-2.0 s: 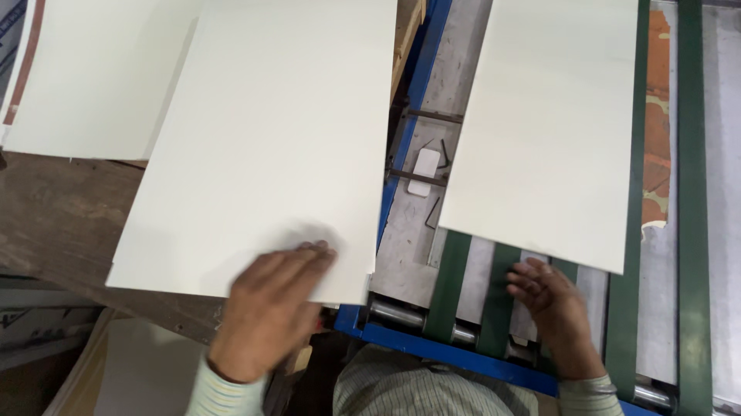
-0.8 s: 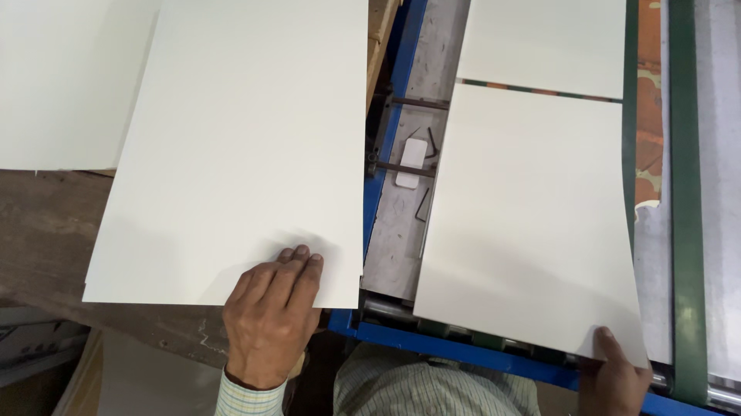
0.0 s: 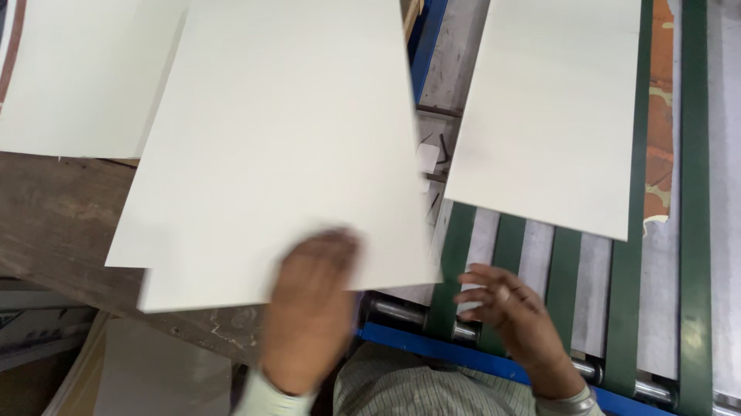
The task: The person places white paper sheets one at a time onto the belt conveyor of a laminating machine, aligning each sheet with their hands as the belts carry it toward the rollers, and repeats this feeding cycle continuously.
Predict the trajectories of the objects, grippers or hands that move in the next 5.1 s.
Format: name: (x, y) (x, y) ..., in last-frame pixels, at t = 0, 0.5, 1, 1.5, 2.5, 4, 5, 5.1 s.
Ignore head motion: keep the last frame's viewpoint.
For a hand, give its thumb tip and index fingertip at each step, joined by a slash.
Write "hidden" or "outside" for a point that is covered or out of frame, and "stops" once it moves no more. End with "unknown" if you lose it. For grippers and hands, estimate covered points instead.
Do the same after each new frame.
white paper sheet: (289, 144) (490, 157) (540, 226) (549, 152) (587, 70) hidden hidden hidden
white paper sheet: hidden (263, 123) (266, 134) (265, 132) (466, 161) (562, 24) stops
white paper sheet: hidden hidden hidden hidden (258, 127) (374, 155) (553, 164) (551, 145)
white paper sheet: hidden hidden hidden hidden hidden (204, 142) (268, 129) (266, 133)
left hand: (342, 283)/(353, 241) (368, 288)/(341, 235) (323, 281)/(329, 249) (319, 289)/(322, 248) (404, 317)/(383, 262) (473, 348)/(461, 292) (328, 293)/(328, 252) (328, 296)/(327, 254)
right hand: (503, 285)/(479, 265) (582, 269)/(589, 248) (599, 343)/(618, 329) (580, 252)/(569, 241) (576, 274)/(572, 263) (502, 272)/(487, 257) (616, 268)/(632, 269) (607, 245)/(607, 229)

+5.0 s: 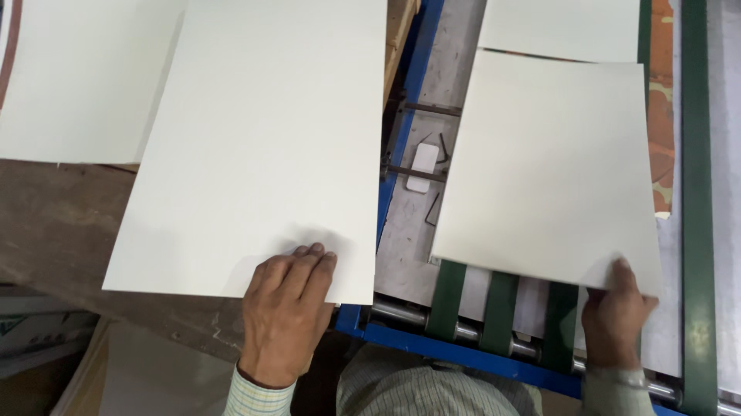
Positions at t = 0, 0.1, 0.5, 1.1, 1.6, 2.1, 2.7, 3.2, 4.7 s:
white paper sheet: (553, 162) (551, 143) (564, 30) (564, 30) (564, 30) hidden hidden hidden hidden
white paper sheet: (266, 133) (264, 136) (299, 155) (550, 181) (551, 187) (550, 121) (550, 121) (550, 121) hidden
white paper sheet: hidden hidden hidden (268, 124) (267, 133) (266, 135) (442, 165) (550, 228) (580, 57)
white paper sheet: hidden hidden hidden hidden hidden hidden (237, 138) (265, 136) (430, 157)
left hand: (329, 296)/(328, 255) (329, 299)/(327, 257) (344, 293)/(350, 258) (345, 282)/(327, 234) (327, 284)/(328, 253) (295, 272)/(298, 239) (404, 311)/(380, 263) (322, 280)/(323, 247) (450, 330)/(430, 269)
right hand: (618, 265)/(634, 266) (608, 242)/(608, 227) (515, 280)/(489, 259) (613, 285)/(625, 270) (591, 292)/(614, 290) (542, 265)/(526, 257) (558, 270)/(558, 253) (618, 350)/(640, 333) (529, 262)/(524, 248)

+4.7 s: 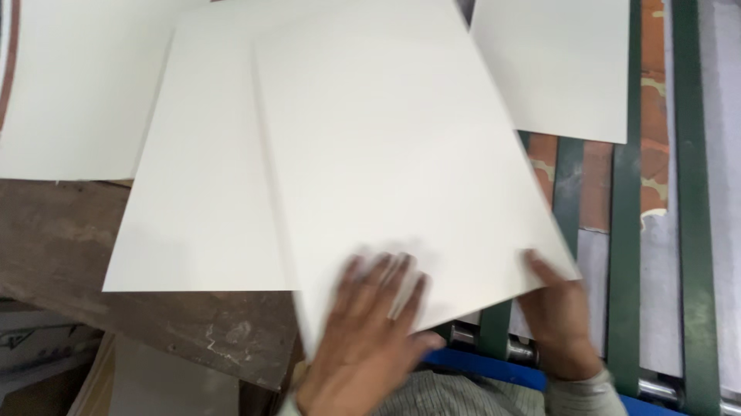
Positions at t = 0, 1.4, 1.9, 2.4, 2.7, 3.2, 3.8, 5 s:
white paper sheet: (399, 168) (485, 108) (485, 108) (485, 108) (485, 108) hidden hidden hidden
white paper sheet: (208, 156) (312, 185) (545, 230) (533, 188) (535, 156) (577, 108) (577, 108) hidden
white paper sheet: hidden (154, 168) (154, 168) (241, 157) (238, 165) (386, 193) (537, 246) (537, 42)
white paper sheet: hidden hidden hidden hidden hidden (164, 173) (164, 173) (326, 189)
left hand: (436, 337)/(415, 276) (427, 313)/(419, 263) (336, 277)/(324, 243) (319, 287)/(323, 263) (307, 294)/(310, 260) (460, 377)/(439, 317) (322, 283)/(313, 241) (446, 344)/(434, 294)
right hand: (520, 264)/(516, 250) (480, 287)/(465, 257) (636, 333)/(649, 320) (615, 261)/(624, 268) (583, 253)/(567, 246) (502, 289)/(498, 262) (602, 351)/(616, 337) (481, 285)/(458, 266)

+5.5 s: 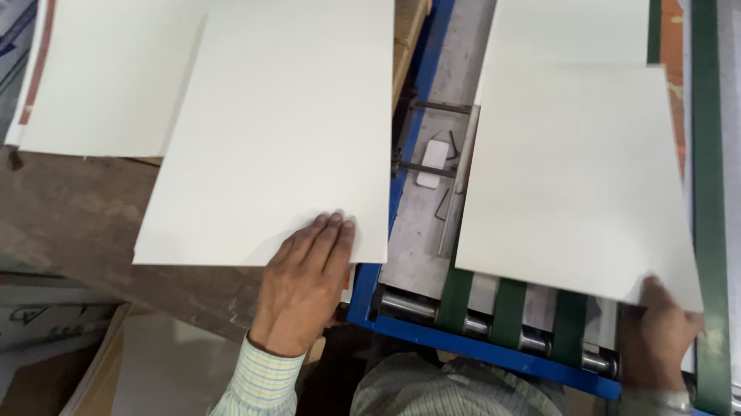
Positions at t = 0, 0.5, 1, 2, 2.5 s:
white paper sheet: (573, 179) (560, 169) (560, 101) (560, 101) hidden
white paper sheet: (284, 121) (284, 130) (283, 129) (555, 215) (560, 134)
left hand: (345, 258)/(346, 224) (337, 270)/(344, 246) (302, 266)/(309, 228) (337, 271)/(343, 241) (338, 287)/(342, 249)
right hand: (637, 285)/(650, 272) (626, 275)/(639, 285) (531, 258)/(511, 250) (627, 334)/(634, 324) (602, 241)/(595, 227)

